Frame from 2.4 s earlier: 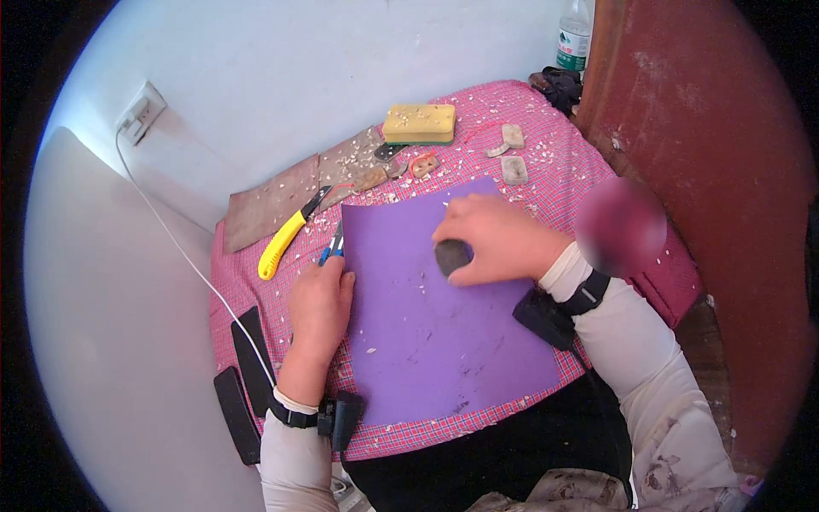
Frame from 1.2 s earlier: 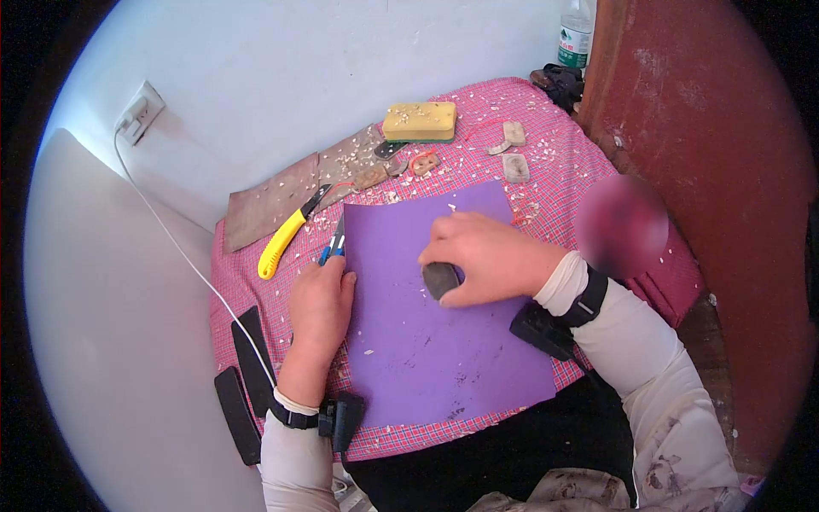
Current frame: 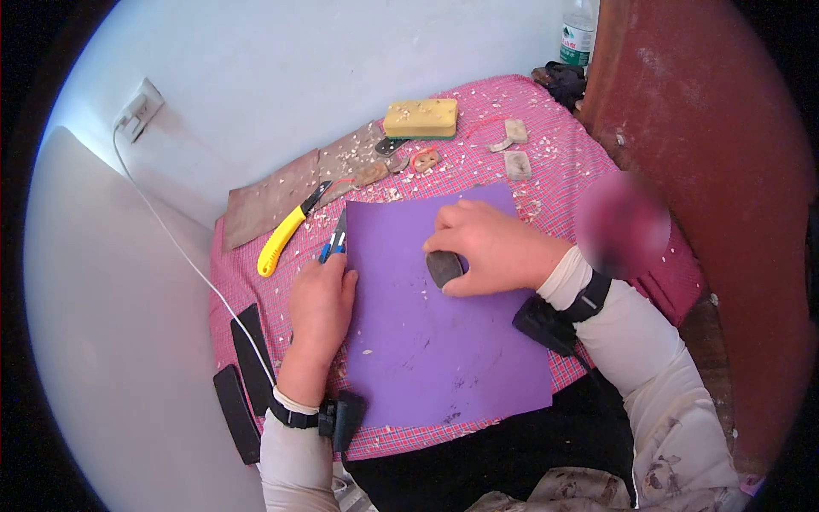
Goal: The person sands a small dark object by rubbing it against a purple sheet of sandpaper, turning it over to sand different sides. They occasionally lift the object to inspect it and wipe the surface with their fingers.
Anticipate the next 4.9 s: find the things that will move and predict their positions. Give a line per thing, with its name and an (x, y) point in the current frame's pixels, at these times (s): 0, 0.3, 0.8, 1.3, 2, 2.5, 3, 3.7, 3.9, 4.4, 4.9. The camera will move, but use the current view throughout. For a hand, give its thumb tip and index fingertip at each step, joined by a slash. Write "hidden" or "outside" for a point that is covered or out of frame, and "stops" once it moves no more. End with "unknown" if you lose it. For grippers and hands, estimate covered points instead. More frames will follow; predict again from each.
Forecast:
small dark stone-like piece: (444, 268) (448, 261) (443, 269) (454, 248) (440, 273) (451, 252) (453, 246) (447, 258) (446, 265) (439, 275) (445, 259)
right hand: (455, 281)/(436, 249) (455, 277)/(440, 244) (453, 285)/(436, 254) (460, 268)/(445, 236) (451, 291)/(433, 257) (458, 271)/(444, 239) (459, 264)/(446, 228) (455, 281)/(438, 247) (453, 275)/(439, 244) (447, 293)/(429, 261) (454, 281)/(437, 247)

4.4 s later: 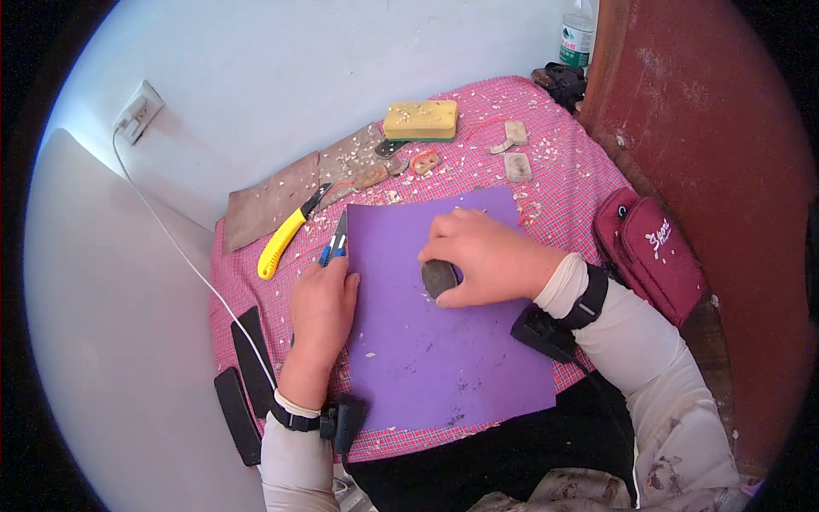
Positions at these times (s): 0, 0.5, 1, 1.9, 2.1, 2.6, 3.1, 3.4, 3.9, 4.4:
small dark stone-like piece: (439, 278) (445, 262) (449, 255) (443, 271) (445, 267) (452, 254) (448, 262) stops
right hand: (447, 296)/(429, 263) (454, 283)/(437, 250) (454, 272)/(439, 239) (449, 284)/(438, 254) (455, 286)/(437, 255) (458, 277)/(443, 245) (455, 272)/(441, 239) (457, 282)/(439, 250) stops

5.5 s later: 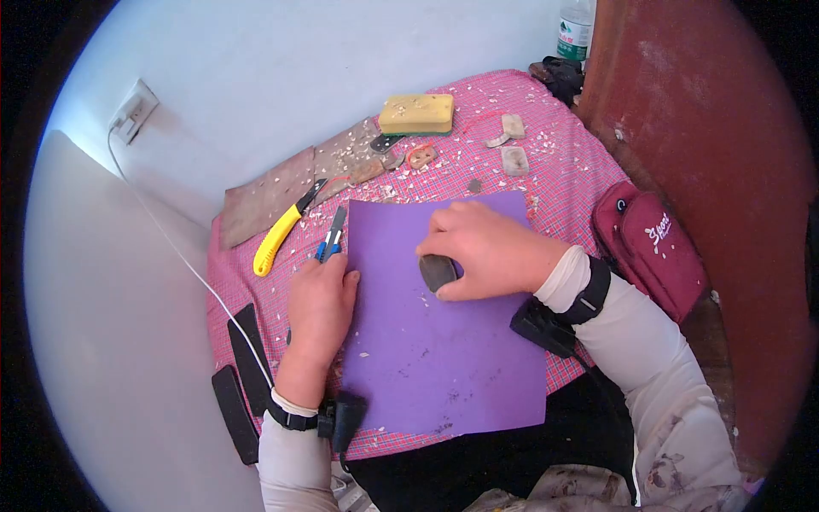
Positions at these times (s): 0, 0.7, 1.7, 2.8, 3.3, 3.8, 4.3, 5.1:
right hand: (449, 288)/(430, 257) (451, 273)/(434, 240) (449, 288)/(429, 254) (451, 277)/(433, 245) stops

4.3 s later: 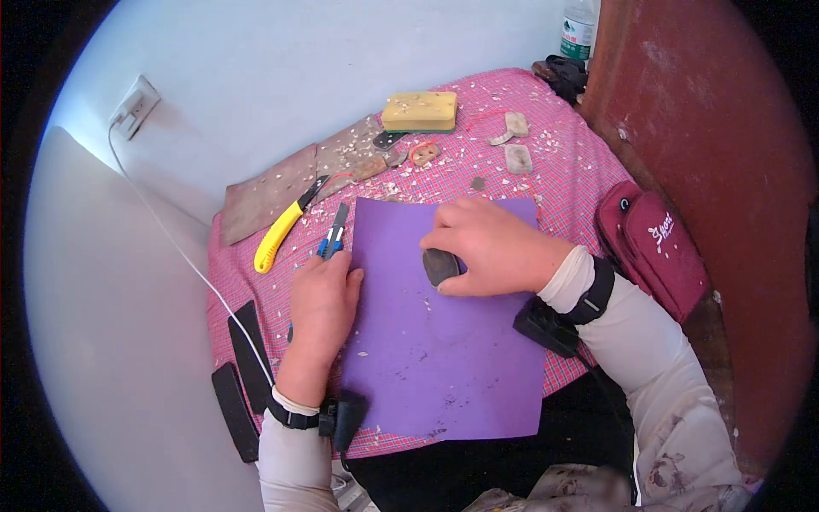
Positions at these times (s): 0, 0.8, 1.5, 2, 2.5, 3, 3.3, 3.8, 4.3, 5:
small dark stone-like piece: (440, 266) (443, 261) (447, 251) (449, 247) (444, 259) (445, 256) (442, 262) (446, 253) (447, 253) (440, 266)
right hand: (451, 281)/(434, 247) (452, 276)/(436, 244) (456, 268)/(442, 234) (457, 262)/(444, 227) (453, 274)/(437, 239) (454, 273)/(438, 238) (452, 279)/(434, 244) (451, 270)/(442, 240) (456, 267)/(442, 232) (451, 282)/(434, 248)

